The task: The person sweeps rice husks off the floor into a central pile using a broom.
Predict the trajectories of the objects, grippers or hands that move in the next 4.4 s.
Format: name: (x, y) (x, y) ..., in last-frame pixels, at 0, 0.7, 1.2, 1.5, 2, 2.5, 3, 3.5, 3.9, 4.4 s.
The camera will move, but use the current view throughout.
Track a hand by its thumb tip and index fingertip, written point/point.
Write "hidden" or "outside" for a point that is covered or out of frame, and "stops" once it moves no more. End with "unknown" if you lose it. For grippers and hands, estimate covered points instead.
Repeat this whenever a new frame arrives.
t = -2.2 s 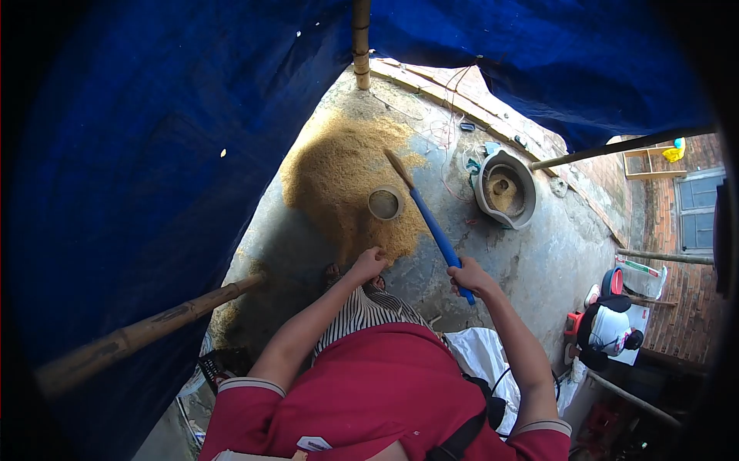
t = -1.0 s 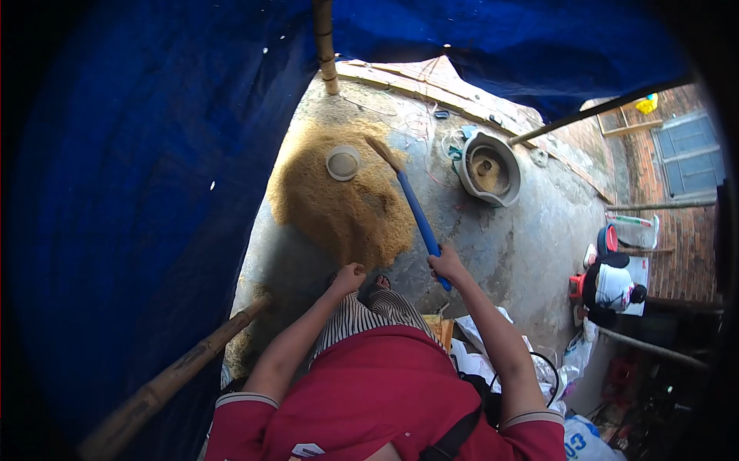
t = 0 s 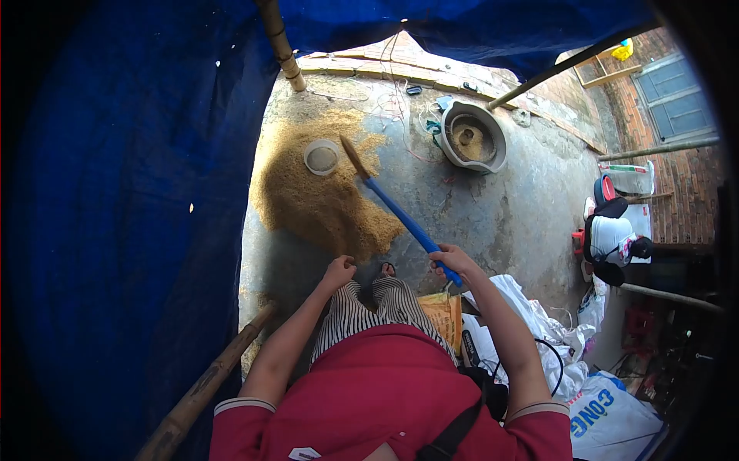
straw broom with blue handle: (391, 206) (425, 181) (440, 153) (438, 165) (440, 201) (447, 239) (429, 305) (413, 258) (421, 267) (427, 267)
pile of yellow rice husks: (323, 190) (355, 162) (355, 163) (365, 167) (360, 186) (384, 236) (374, 255) (366, 240) (370, 257) (351, 236)
left hand: (353, 268)/(350, 260) (410, 241)/(403, 236) (422, 229)/(413, 226) (428, 238)/(418, 235) (431, 251)/(421, 248) (447, 291)/(436, 286) (449, 298)/(438, 295) (446, 292)/(436, 290) (444, 272)/(445, 271) (456, 240)/(458, 238)
right hand: (431, 256)/(431, 253) (474, 209)/(472, 211) (459, 181)/(460, 181) (495, 176)/(491, 178) (470, 226)/(473, 226) (495, 249)/(494, 249) (479, 289)/(480, 287) (451, 249)/(453, 250) (490, 258)/(486, 257) (473, 264)/(477, 263)

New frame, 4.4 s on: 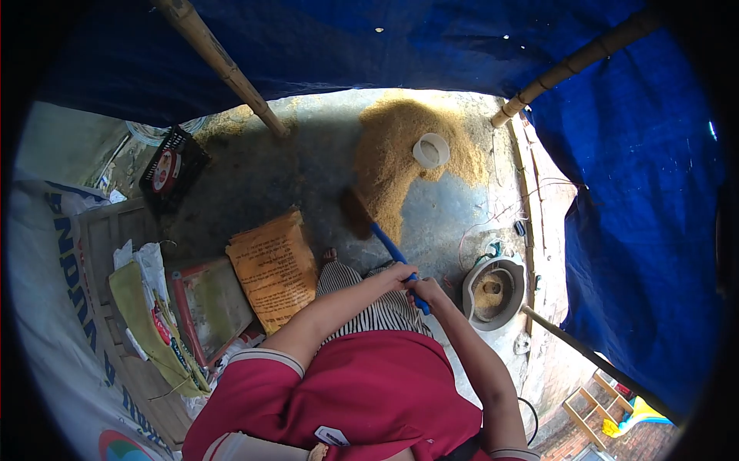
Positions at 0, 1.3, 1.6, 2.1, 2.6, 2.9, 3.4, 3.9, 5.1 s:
straw broom with blue handle: (385, 241) (432, 240) (439, 239) (405, 242) (415, 228) (410, 220) (509, 196) (542, 179) (550, 164)
pile of yellow rice husks: (402, 152) (420, 149) (416, 148) (423, 151) (432, 156) (440, 156) (470, 146) (492, 132) (512, 126)
left hand: (417, 270)/(418, 272) (455, 267)/(454, 269) (464, 277)/(465, 279) (428, 268)/(430, 271) (427, 255)/(428, 260) (426, 261)/(426, 264) (473, 232)/(473, 232) (500, 202)/(498, 203) (498, 194)/(495, 195)
right hand: (405, 284)/(407, 290) (450, 285)/(452, 283) (463, 302)/(465, 290) (428, 288)/(430, 291) (433, 300)/(437, 299) (419, 306)/(428, 295) (497, 254)/(502, 245) (535, 204)/(534, 207) (568, 206)/(562, 203)

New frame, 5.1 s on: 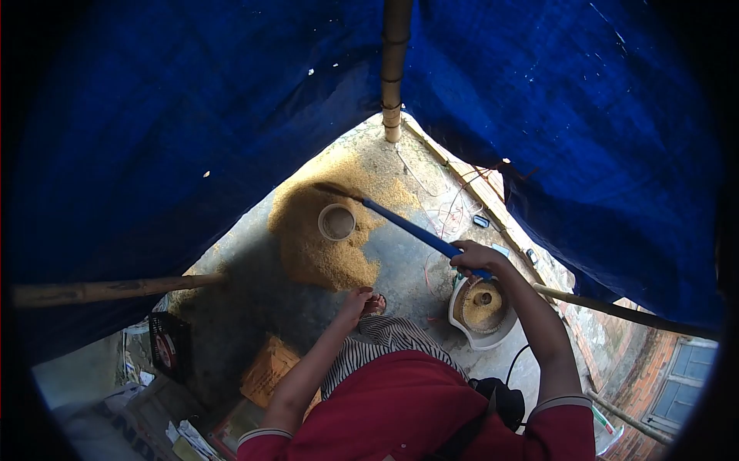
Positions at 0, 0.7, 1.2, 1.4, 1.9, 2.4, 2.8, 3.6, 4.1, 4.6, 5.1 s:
straw broom with blue handle: (404, 224) (364, 226) (344, 251) (332, 228) (345, 139) (343, 157) (349, 118) (314, 169) (291, 127) (297, 159) (288, 149)
pile of yellow rice husks: (326, 227) (306, 237) (280, 238) (273, 233) (295, 186) (299, 182) (291, 178) (279, 208) stops
left hand: (369, 293)/(371, 290) (347, 310)/(350, 305) (317, 288)/(323, 282) (310, 285)/(316, 280) (324, 229)/(328, 226) (342, 211)/(346, 210) (329, 215)/(332, 213) (330, 240)/(332, 238) (319, 249)/(321, 247) (329, 272)/(331, 270) (310, 238)/(312, 235)
right hand: (453, 263)/(449, 255) (395, 260)/(398, 254) (394, 291)/(395, 276) (386, 269)/(386, 249) (363, 160)/(366, 160) (389, 178)/(380, 164) (392, 123)/(391, 123) (365, 169)/(362, 164) (321, 128)/(322, 127) (325, 170)/(326, 166) (322, 153)/(318, 149)

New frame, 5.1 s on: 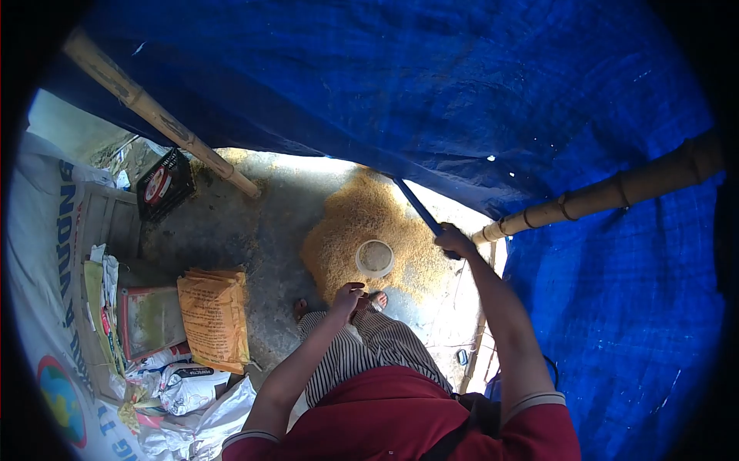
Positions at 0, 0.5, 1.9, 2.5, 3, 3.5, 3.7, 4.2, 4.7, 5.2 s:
straw broom with blue handle: (418, 206) (393, 257) (351, 312) (333, 327) (354, 377) (414, 309) (397, 314) (411, 351) (395, 375) (387, 402)
round translucent plastic tub: (374, 259) (374, 259) (374, 259) (374, 259) (374, 259) (374, 259) (374, 259) (374, 259) (374, 259) (369, 363)
pile of yellow rice husks: (363, 239) (355, 252) (311, 279) (311, 297) (327, 327) (357, 293) (353, 288) (350, 308) (353, 328) (355, 341)
left hand: (360, 291)/(362, 287) (369, 303)/(372, 302) (292, 312)/(297, 309) (287, 334)/(292, 331) (296, 355)/(300, 351) (304, 363)/(309, 360) (297, 367)/(302, 363) (310, 372)/(315, 367) (321, 386)/(326, 382) (330, 397)/(335, 393)
right hand: (437, 243)/(436, 233) (417, 308)/(420, 293) (363, 367)/(372, 353) (321, 366)/(329, 364) (342, 412)/(348, 406) (401, 334)/(403, 332) (384, 343)/(387, 343) (419, 393)/(418, 386) (394, 422)/(399, 409) (383, 435)/(385, 430)

